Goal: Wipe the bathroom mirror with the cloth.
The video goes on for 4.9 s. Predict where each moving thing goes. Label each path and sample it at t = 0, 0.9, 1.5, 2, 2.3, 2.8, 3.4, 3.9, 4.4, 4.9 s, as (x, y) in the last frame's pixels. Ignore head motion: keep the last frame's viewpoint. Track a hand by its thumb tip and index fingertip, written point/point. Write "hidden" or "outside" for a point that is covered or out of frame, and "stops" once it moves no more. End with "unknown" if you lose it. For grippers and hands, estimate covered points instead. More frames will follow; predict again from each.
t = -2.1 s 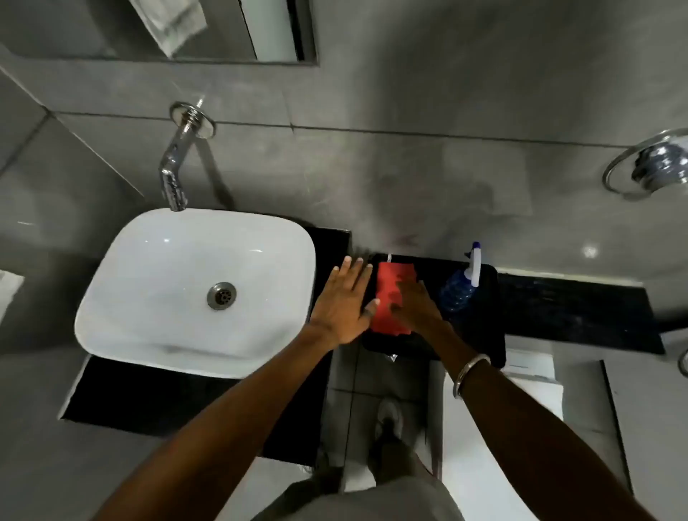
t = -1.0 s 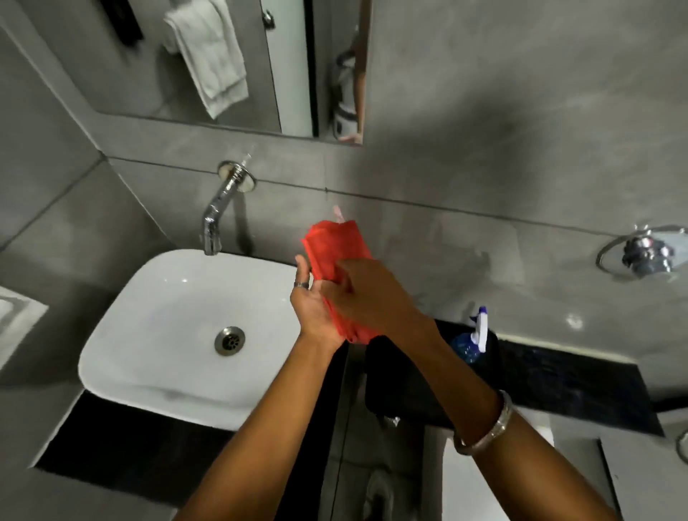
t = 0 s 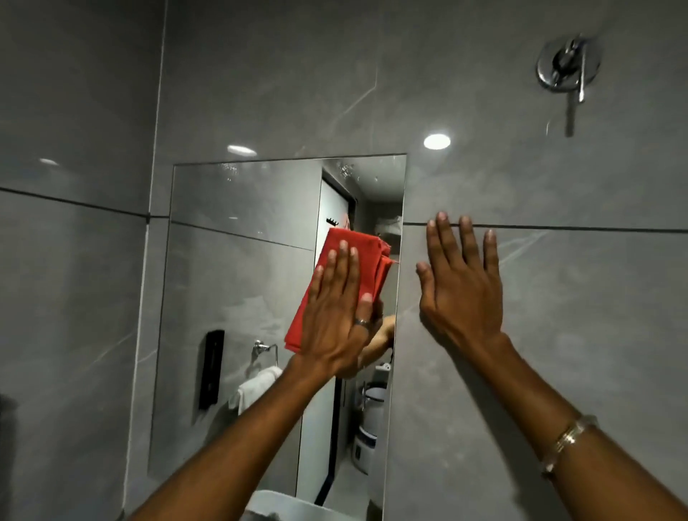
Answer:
red cloth: (342, 288) (353, 195) (376, 195) (373, 277) (366, 354) (356, 482) (366, 318) (351, 195) (267, 200) (202, 200)
left hand: (365, 294)/(348, 253) (377, 189)/(356, 147) (405, 186)/(385, 147) (401, 270)/(382, 232) (395, 351)/(375, 310) (387, 498)/(367, 448) (397, 309)/(375, 270) (383, 184)/(367, 143) (288, 187)/(270, 150) (213, 185)/(197, 151)
right hand: (423, 263)/(441, 220) (436, 234)/(443, 188) (435, 233)/(444, 188) (433, 269)/(453, 227) (428, 315)/(448, 276) (425, 334)/(447, 297) (431, 289)/(438, 246) (391, 156)/(385, 125) (300, 145)/(287, 129) (230, 147)/(218, 126)

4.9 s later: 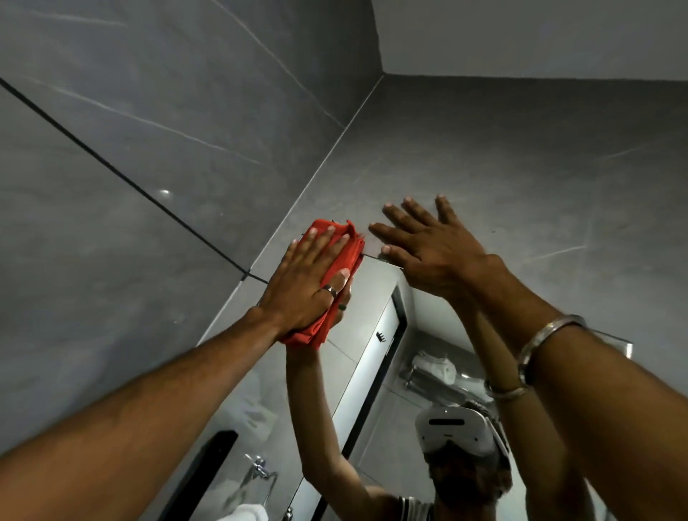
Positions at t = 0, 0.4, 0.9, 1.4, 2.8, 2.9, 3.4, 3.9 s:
red cloth: (321, 283) (301, 274) (237, 386) outside outside outside (510, 427) (388, 315)
left hand: (341, 272)/(340, 232) (320, 264)/(319, 227) (254, 387)/(253, 339) outside outside outside (566, 436)/(543, 362) (417, 307)/(409, 261)
right hand: (383, 242)/(373, 216) (384, 242)/(373, 213) (275, 417)/(276, 358) outside outside outside (633, 452)/(631, 377) (493, 357)/(492, 302)

